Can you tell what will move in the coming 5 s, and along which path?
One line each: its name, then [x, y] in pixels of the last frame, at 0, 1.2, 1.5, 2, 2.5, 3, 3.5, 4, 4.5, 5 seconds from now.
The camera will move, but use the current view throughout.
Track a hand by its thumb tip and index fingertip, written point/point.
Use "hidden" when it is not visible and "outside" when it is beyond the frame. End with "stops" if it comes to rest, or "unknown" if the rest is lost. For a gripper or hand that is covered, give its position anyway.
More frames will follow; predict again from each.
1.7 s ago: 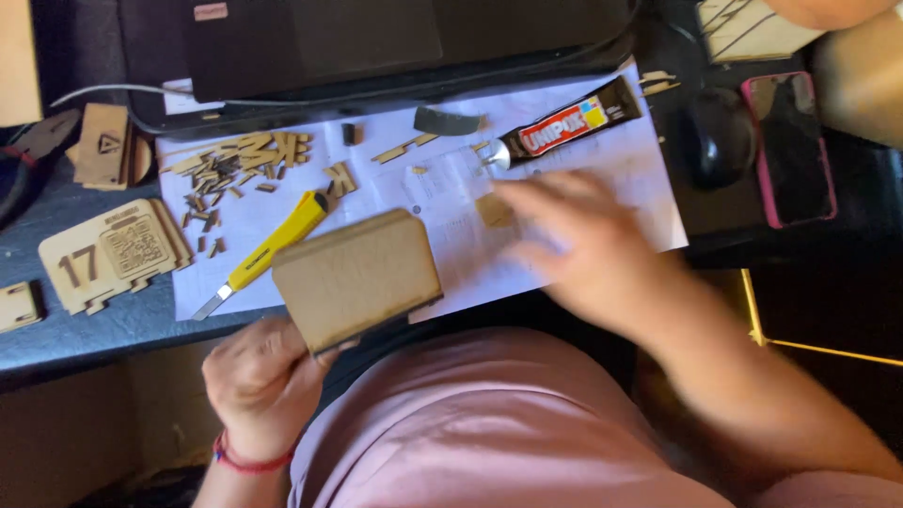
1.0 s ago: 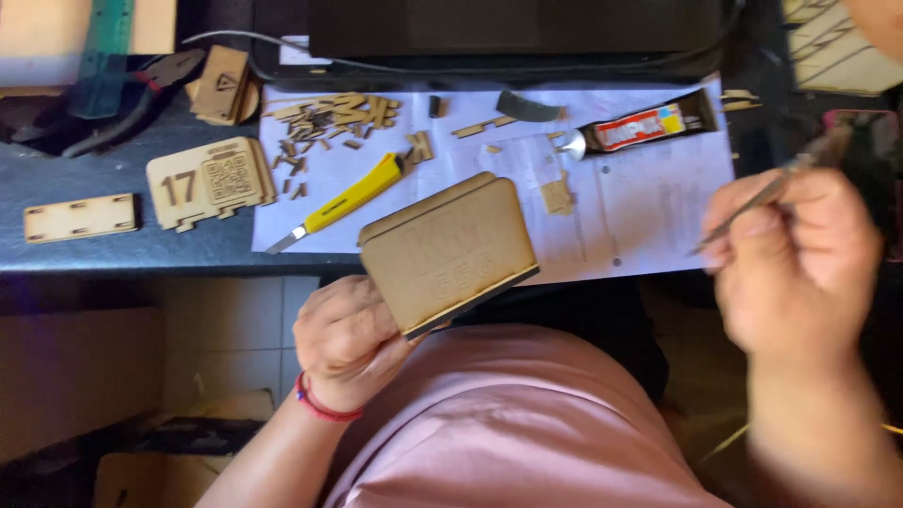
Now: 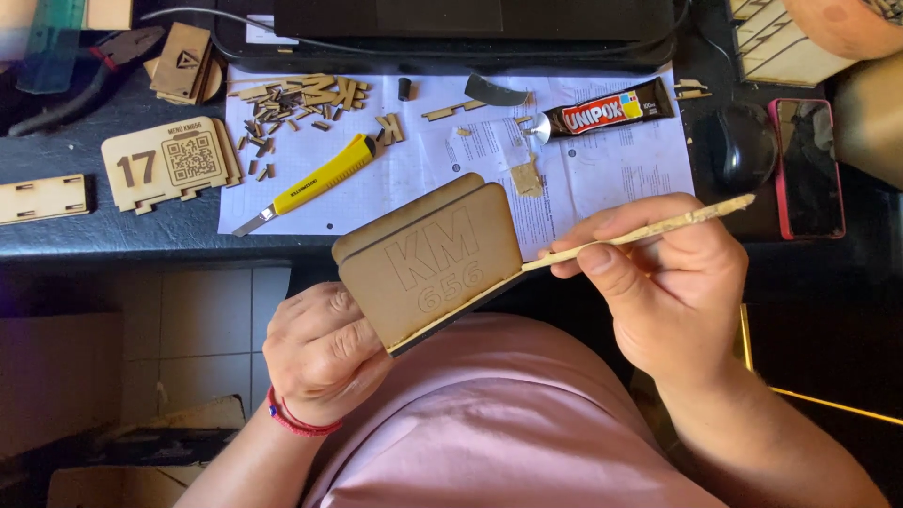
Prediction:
engraved wooden napkin holder: [429, 262] [447, 269] [457, 268] [453, 265] [439, 258] [354, 246] [350, 243] [351, 245] [354, 245] [405, 302]
thin wooden stick: [638, 234] [562, 281] [534, 300] [512, 317] [580, 309] [621, 192] [565, 225] [557, 228] [575, 236] hidden
left hand: [392, 325]/[405, 315] [404, 329]/[410, 325] [413, 328]/[419, 325] [406, 314]/[411, 328] [400, 317]/[398, 327] [368, 303]/[347, 312] [364, 295]/[339, 308] [365, 297]/[338, 313] [367, 296]/[345, 304] [352, 361]/[370, 349]
right hand: [584, 249]/[599, 238] [529, 292]/[533, 287] [503, 310]/[506, 304] [473, 339]/[474, 325] [573, 326]/[560, 316] [613, 188]/[616, 187] [553, 222]/[542, 207] [543, 236]/[534, 219] [564, 240]/[554, 233] [578, 300]/[558, 240]

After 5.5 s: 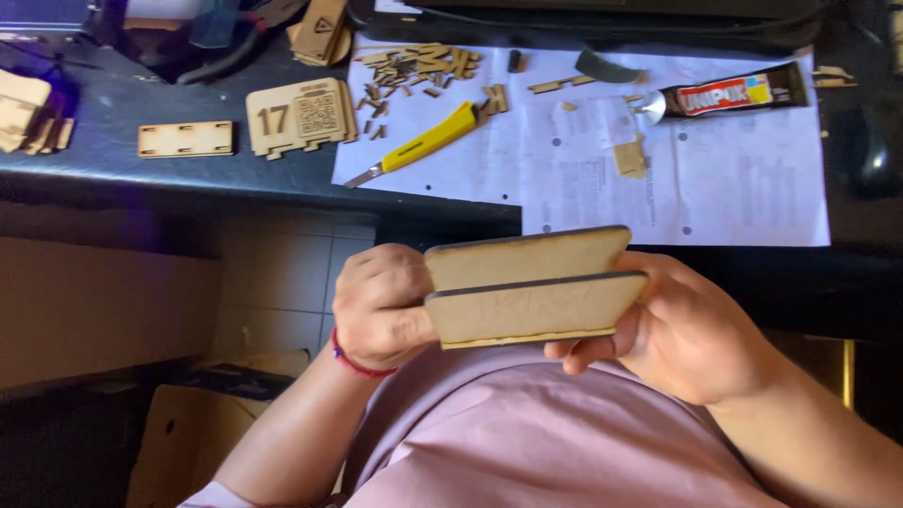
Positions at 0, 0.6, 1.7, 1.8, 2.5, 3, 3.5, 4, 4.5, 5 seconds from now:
engraved wooden napkin holder: [531, 289] [557, 309] [576, 335] [575, 336] [587, 301] [560, 291] [547, 277] [561, 275] [574, 274] [583, 276]
thin wooden stick: hidden [637, 298] [657, 307] [655, 309] [649, 285] [688, 336] [857, 367] [701, 359] [705, 347] [681, 347]
left hand: [439, 325]/[461, 317] [464, 310]/[451, 292] [475, 289]/[502, 332] [476, 292]/[509, 324] [578, 346]/[506, 311] [552, 367]/[543, 340] [534, 337]/[535, 341] [555, 339]/[543, 333] [565, 346]/[554, 328] [567, 340]/[560, 330]
right hand: [643, 286]/[562, 284] [612, 380]/[655, 378] [648, 368]/[628, 295] [647, 375]/[626, 300] [620, 360]/[639, 283] [646, 346]/[625, 309] outside/[793, 379] [690, 371]/[621, 344] [683, 344]/[638, 349] [644, 344]/[607, 334]

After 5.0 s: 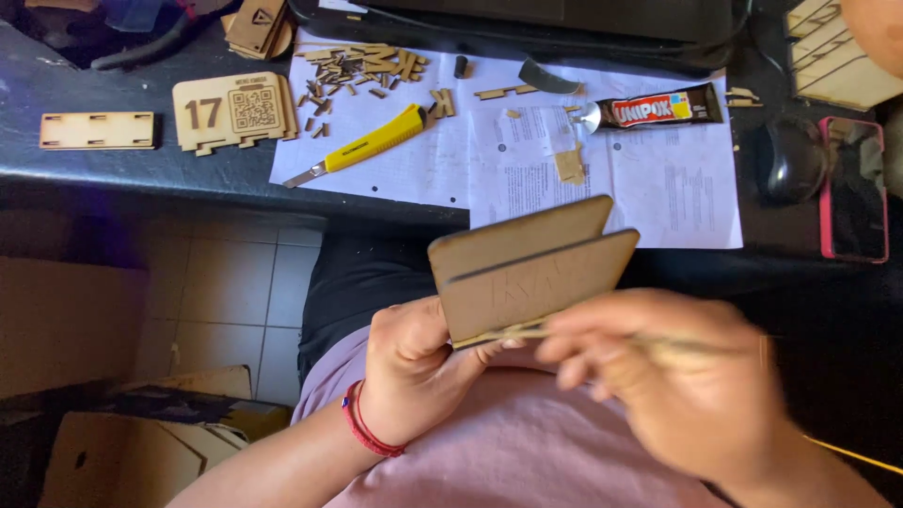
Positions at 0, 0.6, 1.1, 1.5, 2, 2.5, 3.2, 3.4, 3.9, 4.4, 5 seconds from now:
engraved wooden napkin holder: [531, 274] [533, 270] [539, 271] [527, 269] [533, 274] [539, 269] [540, 261] [531, 262] [523, 256] [538, 262] [539, 262]
thin wooden stick: [621, 339] [645, 321] [569, 355] [653, 315] [617, 348] [591, 343] [574, 342] [704, 365] [632, 354] [666, 381] [643, 382]
left hand: [516, 337]/[509, 328] [520, 335]/[514, 322] [510, 332]/[504, 319] [511, 332]/[509, 320] [516, 337]/[508, 325] [499, 327]/[493, 308] [493, 317]/[496, 289] [508, 326]/[496, 306] stops
right hand: [587, 337]/[553, 329] [616, 307]/[586, 317] [558, 354]/[529, 343] [647, 302]/[608, 299] [592, 337]/[567, 326] [537, 335]/[536, 323] [536, 336]/[524, 331] [644, 360]/[600, 358] [571, 351]/[576, 322] [591, 367]/[597, 346] [578, 363]/[582, 346]

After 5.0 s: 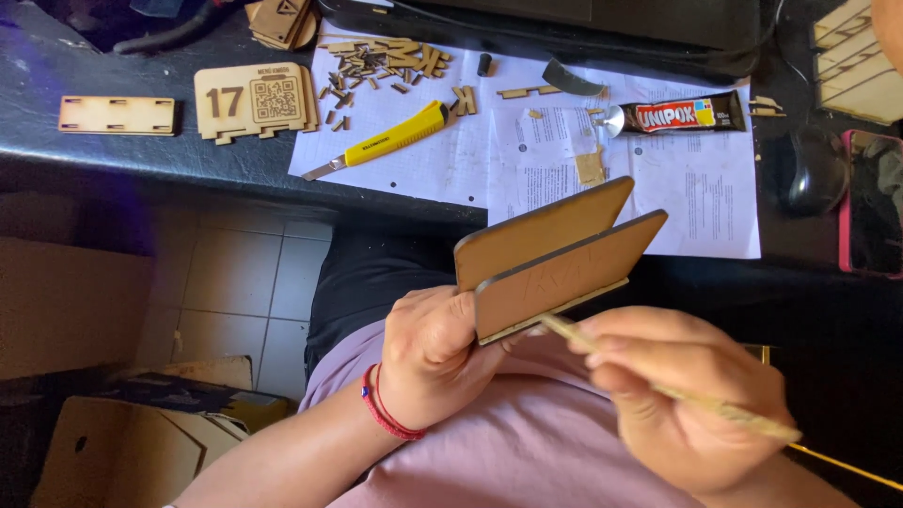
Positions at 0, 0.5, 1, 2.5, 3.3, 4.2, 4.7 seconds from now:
engraved wooden napkin holder: [557, 261] [562, 266] [566, 271] [537, 253] [450, 239] [498, 241] [511, 242]
thin wooden stick: [666, 385] [614, 414] [615, 366] [786, 233] [641, 204] stops
dark sandpaper piece: [573, 79] [573, 79] [573, 79] [573, 79] [573, 79] [546, 264] [561, 265]
left hand: [524, 321]/[514, 306] [520, 319]/[517, 298] [533, 337]/[517, 293] [523, 326]/[518, 318] [458, 293]/[455, 296] [491, 299]/[491, 280] [505, 300]/[493, 297]
right hand: [598, 365]/[602, 347] [553, 404]/[560, 374] [558, 365]/[555, 358] [763, 226]/[729, 236] [592, 100]/[572, 74] [572, 248]/[559, 261] [582, 270]/[559, 278]

